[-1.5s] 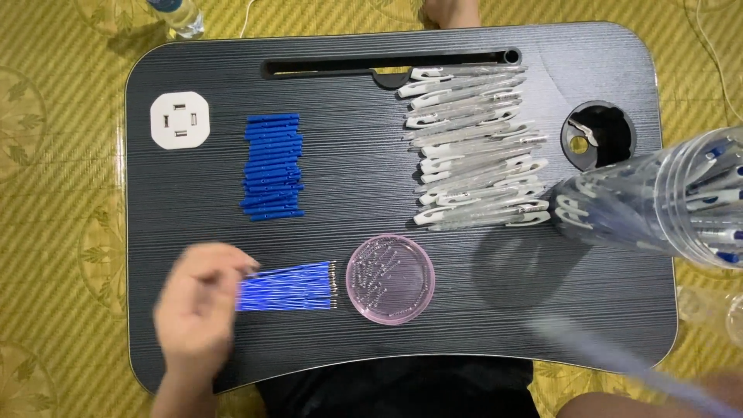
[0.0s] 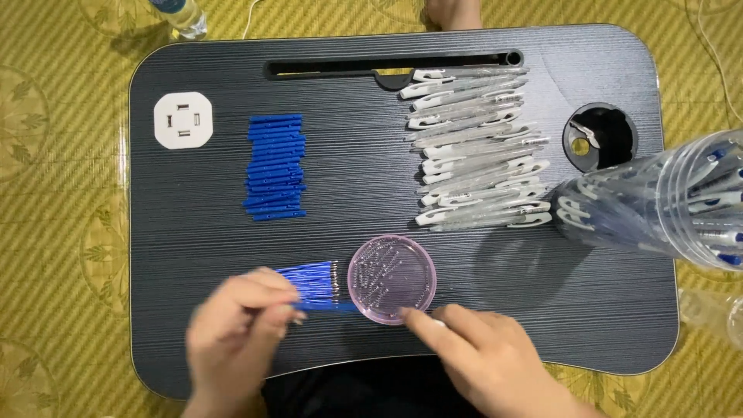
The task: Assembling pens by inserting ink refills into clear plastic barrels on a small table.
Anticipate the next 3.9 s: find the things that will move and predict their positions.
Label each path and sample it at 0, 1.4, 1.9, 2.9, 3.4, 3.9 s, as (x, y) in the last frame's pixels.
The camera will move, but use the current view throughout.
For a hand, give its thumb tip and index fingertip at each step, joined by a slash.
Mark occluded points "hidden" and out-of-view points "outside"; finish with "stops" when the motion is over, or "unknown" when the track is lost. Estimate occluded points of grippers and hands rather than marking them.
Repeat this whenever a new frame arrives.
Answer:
clear pen barrel with white clip: (482, 348) (492, 344) (493, 341) (499, 310) (455, 330) (499, 258)
blue pen plunger: (323, 307) (282, 224) stops
blue ink refill: hidden hidden (385, 344) (307, 272) (325, 289) (300, 259)
left hand: (296, 307)/(293, 297) (377, 359)/(391, 323) (391, 360)/(381, 357) (255, 285)/(260, 275) (272, 299)/(273, 287) (257, 268)/(261, 258)
right hand: (435, 340)/(408, 309) (433, 352)/(397, 301) (421, 351)/(391, 314) (449, 317)/(407, 268) (411, 330)/(382, 292) (471, 282)/(455, 240)

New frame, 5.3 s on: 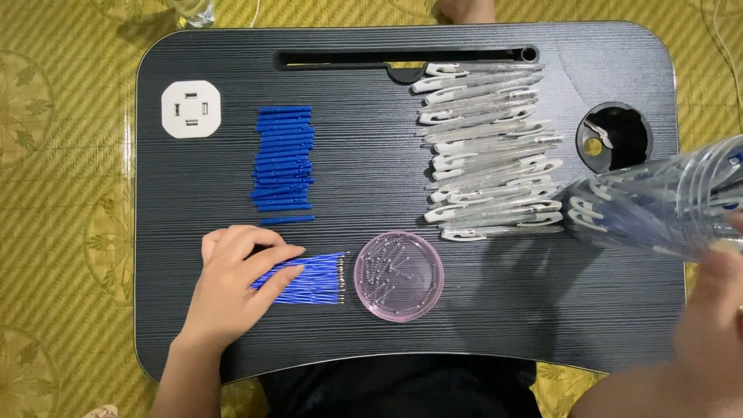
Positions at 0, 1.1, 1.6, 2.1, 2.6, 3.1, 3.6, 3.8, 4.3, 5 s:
clear plastic jar of pens: (662, 201) (679, 188) (678, 195) stops
clear pen barrel with white clip: hidden hidden hidden (492, 238) (430, 181) (424, 173) (440, 220) (512, 253) (526, 268) (485, 303)
blue pen plunger: hidden hidden hidden (391, 238) (371, 182) (363, 172) (363, 209) (342, 243) (280, 218) (282, 218)
blue ink refill: hidden hidden hidden (511, 240) (438, 183) (435, 173) (469, 226) (430, 245) (458, 271) (401, 302)
left hand: (299, 271)/(299, 256) (265, 254)/(274, 231) (182, 204)/(202, 175) (348, 233)/(359, 216) (356, 185)/(354, 173) (353, 175)/(350, 165) (354, 214)/(355, 205) (294, 242)/(298, 233) (252, 229)/(248, 215) (329, 302)/(335, 274)
right hand: (704, 234)/(722, 214) (665, 208)/(661, 188) (719, 199)/(728, 178) (621, 242)/(589, 244) (505, 178)/(489, 172) (499, 173)/(484, 163) (535, 243)/(530, 223) (617, 264)/(607, 256) (601, 270)/(582, 261) (568, 302)/(557, 293)

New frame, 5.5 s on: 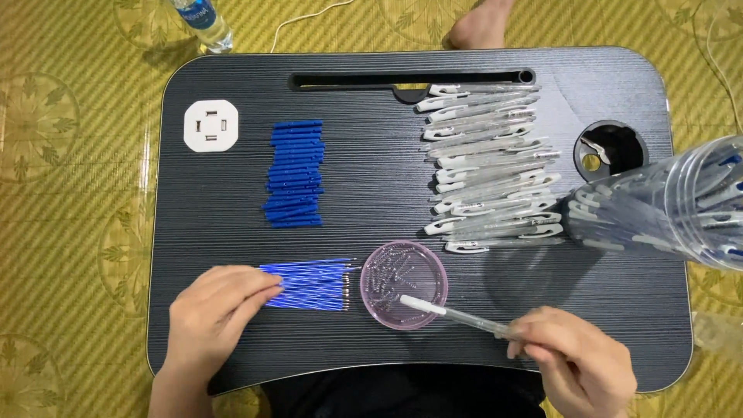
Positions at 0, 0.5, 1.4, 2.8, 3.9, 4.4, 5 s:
clear pen barrel with white clip: (462, 317) (509, 246) (499, 245) stops
clear pen barrel with white clip: hidden hidden hidden (459, 338) (482, 289) (493, 309) (523, 268)
blue pen plunger: hidden hidden hidden (400, 365) (306, 282) (302, 306) (274, 307)
blue ink refill: (316, 269) (307, 259) stops
blue ink refill: hidden hidden hidden (474, 330) (352, 272) (352, 289) (351, 292)
left hand: (275, 292)/(277, 278) (276, 270)/(282, 261) (292, 273)/(300, 256) (401, 379)/(397, 362) (269, 301)/(275, 288) (274, 329)/(275, 314) (244, 324)/(241, 309)
right hand: (522, 342)/(524, 332) (585, 252)/(561, 242) (676, 260)/(722, 225) (533, 299)/(511, 306) (563, 284)/(543, 287) (567, 346)/(540, 336) (437, 303)/(433, 290)

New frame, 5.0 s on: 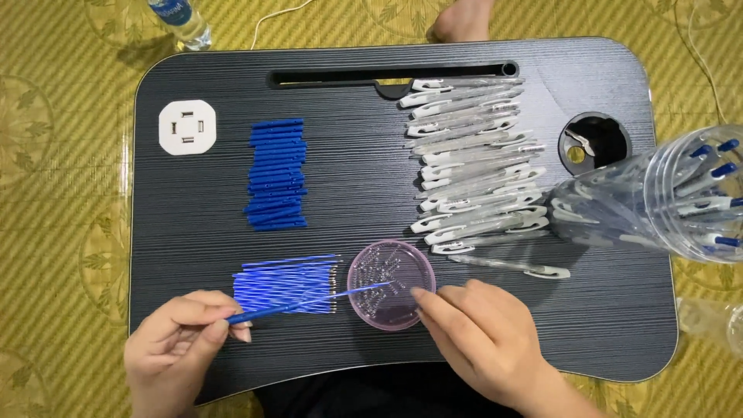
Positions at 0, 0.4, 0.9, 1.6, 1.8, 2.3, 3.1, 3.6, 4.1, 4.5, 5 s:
clear plastic jar of pens: (654, 196) (654, 196) (654, 196) (654, 196) (654, 196) (654, 196) (645, 179) (651, 207) (639, 209) stops
clear pen barrel with white clip: (509, 266) (498, 262) (479, 251) stops
blue pen plunger: (260, 312) (262, 312) (266, 312) (273, 311) (272, 311) (271, 310) (273, 308) (280, 308) (221, 279) (271, 221) (274, 220)
blue ink refill: (339, 294) (341, 294) (343, 295) (345, 293) (344, 293) (344, 293) (343, 291) (352, 292) (315, 295) (289, 275) hidden
left hand: (229, 330)/(226, 316) (229, 329)/(228, 311) (235, 328)/(237, 316) (242, 326)/(243, 313) (241, 327)/(243, 313) (239, 324)/(242, 313) (243, 325)/(244, 312) (252, 325)/(253, 310) (200, 294)/(196, 282) (241, 241)/(246, 226) (250, 231)/(249, 218)
right hand: (424, 303)/(420, 290) (498, 276)/(521, 259) (470, 264)/(493, 248) (444, 269)/(414, 229) (465, 278)/(460, 253) (508, 281)/(519, 276) (625, 208)/(709, 171) (639, 268)/(711, 303) (356, 309)/(345, 288) (308, 304)/(306, 281) (452, 325)/(453, 304)

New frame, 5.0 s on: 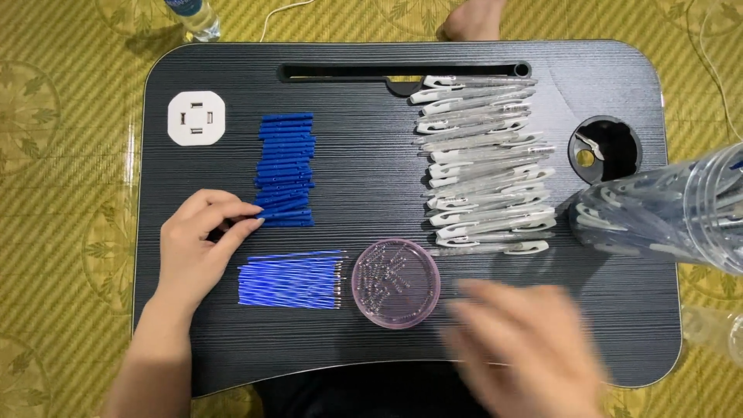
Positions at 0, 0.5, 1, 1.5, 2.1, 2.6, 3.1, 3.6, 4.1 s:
clear pen barrel with white clip: hidden hidden hidden hidden (581, 350) (441, 368) (479, 343) (500, 320) (496, 320)
blue pen plunger: (283, 215) (291, 230) stops
blue pen plunger: hidden hidden hidden hidden (560, 346) (410, 364) (382, 319) (297, 268) (296, 239)
left hand: (258, 225)/(258, 211) (261, 228)/(260, 211) (261, 182)/(255, 135) (252, 172)/(254, 119) (369, 277)/(372, 230) (406, 375)/(398, 360) (357, 318)/(349, 314) (267, 281)/(270, 268) (273, 249)/(271, 239)
right hand: (463, 326)/(466, 306) (724, 219)/(683, 202) (677, 220)/(688, 220) unknown

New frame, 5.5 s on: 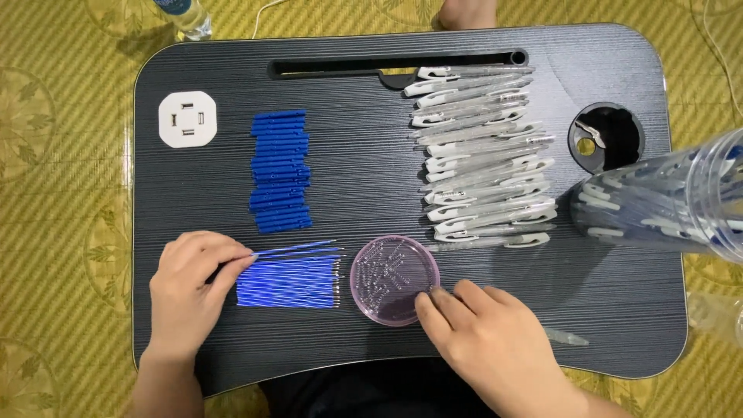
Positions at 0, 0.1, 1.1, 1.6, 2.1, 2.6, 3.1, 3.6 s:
clear pen barrel with white clip: (517, 323) (516, 319) (498, 252) stops
clear pen barrel with white clip: hidden hidden hidden hidden hidden (441, 363) (478, 343) (495, 321)
blue pen plunger: hidden hidden hidden hidden hidden (409, 362) (385, 332) (287, 245)
left hand: (251, 261)/(248, 255) (252, 259)/(249, 251) (300, 286)/(294, 264) (295, 277)/(286, 246) (290, 284)/(286, 267) (407, 392)/(401, 376) (390, 342)/(373, 337) (265, 264)/(263, 247)
right hand: (440, 324)/(421, 290) (446, 323)/(425, 286) (504, 277)/(516, 264) unknown

